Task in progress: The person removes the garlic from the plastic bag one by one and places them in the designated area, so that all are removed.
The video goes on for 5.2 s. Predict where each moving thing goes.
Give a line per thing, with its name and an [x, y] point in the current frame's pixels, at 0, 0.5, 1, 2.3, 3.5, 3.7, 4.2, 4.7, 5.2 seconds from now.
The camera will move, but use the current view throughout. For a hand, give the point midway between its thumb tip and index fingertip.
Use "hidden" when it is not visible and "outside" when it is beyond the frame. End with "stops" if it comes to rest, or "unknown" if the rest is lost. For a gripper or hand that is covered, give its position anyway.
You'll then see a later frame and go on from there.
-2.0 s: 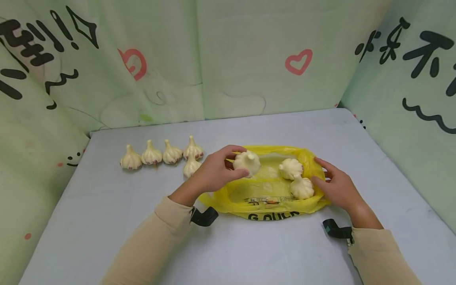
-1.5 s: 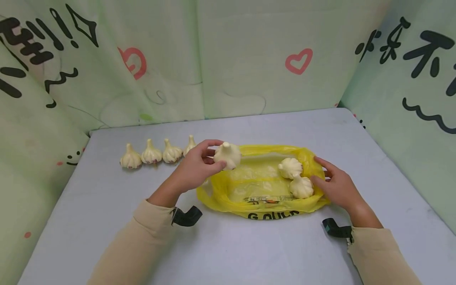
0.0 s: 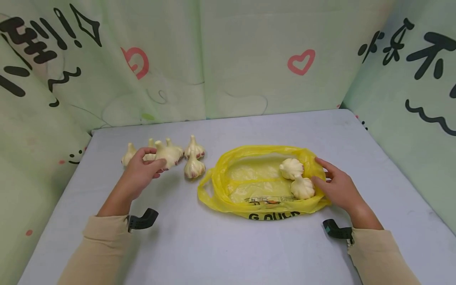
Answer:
white garlic bulb: [165, 157] [165, 170] [167, 171] stops
left hand: [170, 155] [170, 168] [173, 171] [173, 171] [176, 170] [177, 169] [177, 168] [176, 160] [224, 162]

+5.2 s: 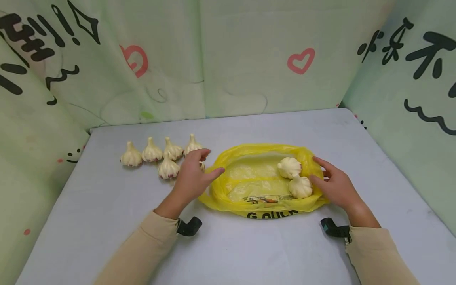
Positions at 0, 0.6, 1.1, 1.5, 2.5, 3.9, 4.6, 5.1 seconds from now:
white garlic bulb: [300, 187] [300, 187] [300, 187] [300, 187] [300, 187] [278, 173] [246, 163] [219, 168]
left hand: [224, 161] [271, 169] [288, 177] [294, 182] [304, 190] [281, 172] [251, 160] [225, 166]

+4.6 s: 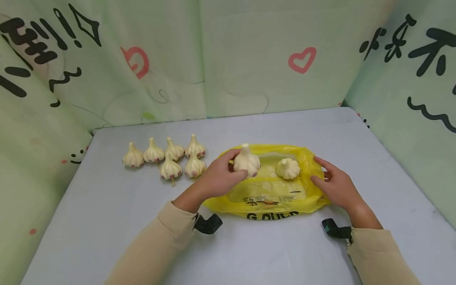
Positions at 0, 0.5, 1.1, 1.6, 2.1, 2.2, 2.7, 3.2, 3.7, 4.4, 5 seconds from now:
white garlic bulb: [247, 163] [220, 168] [183, 170] [157, 170] [145, 166] [144, 166] [140, 168] [145, 171] stops
left hand: [252, 160] [225, 166] [187, 168] [162, 168] [151, 164] stops

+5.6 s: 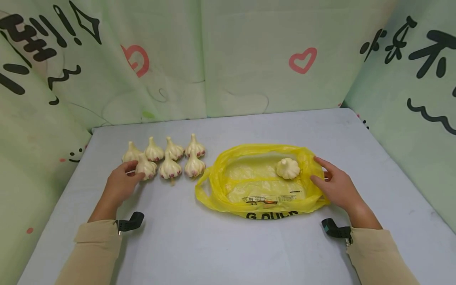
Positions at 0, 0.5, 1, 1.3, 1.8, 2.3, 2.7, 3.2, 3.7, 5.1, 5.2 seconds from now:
left hand: [148, 166] [147, 165] [150, 167] [149, 167] [146, 165] [148, 160] [165, 154] [210, 154] [253, 158] [289, 167] [289, 167]

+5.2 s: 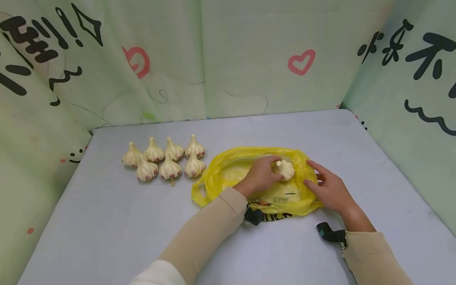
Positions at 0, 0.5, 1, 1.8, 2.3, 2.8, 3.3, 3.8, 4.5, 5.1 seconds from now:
white garlic bulb: [284, 170] [285, 171] [283, 169] [255, 162] [218, 162] [197, 159] [175, 162] [155, 163] [128, 165] [120, 170]
left hand: [288, 168] [288, 170] [286, 167] [259, 160] [224, 160] [202, 156] [180, 156] [158, 158] [129, 159] [123, 165]

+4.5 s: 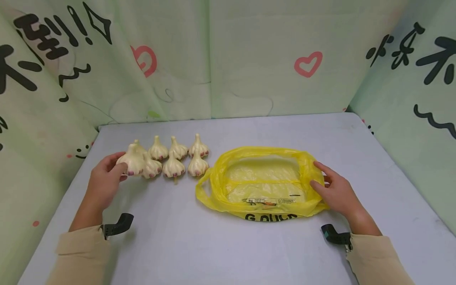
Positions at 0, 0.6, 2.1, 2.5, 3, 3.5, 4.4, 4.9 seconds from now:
white garlic bulb: [132, 162] [124, 166] [127, 171] stops
left hand: [134, 156] [128, 162] [128, 166] [130, 167] stops

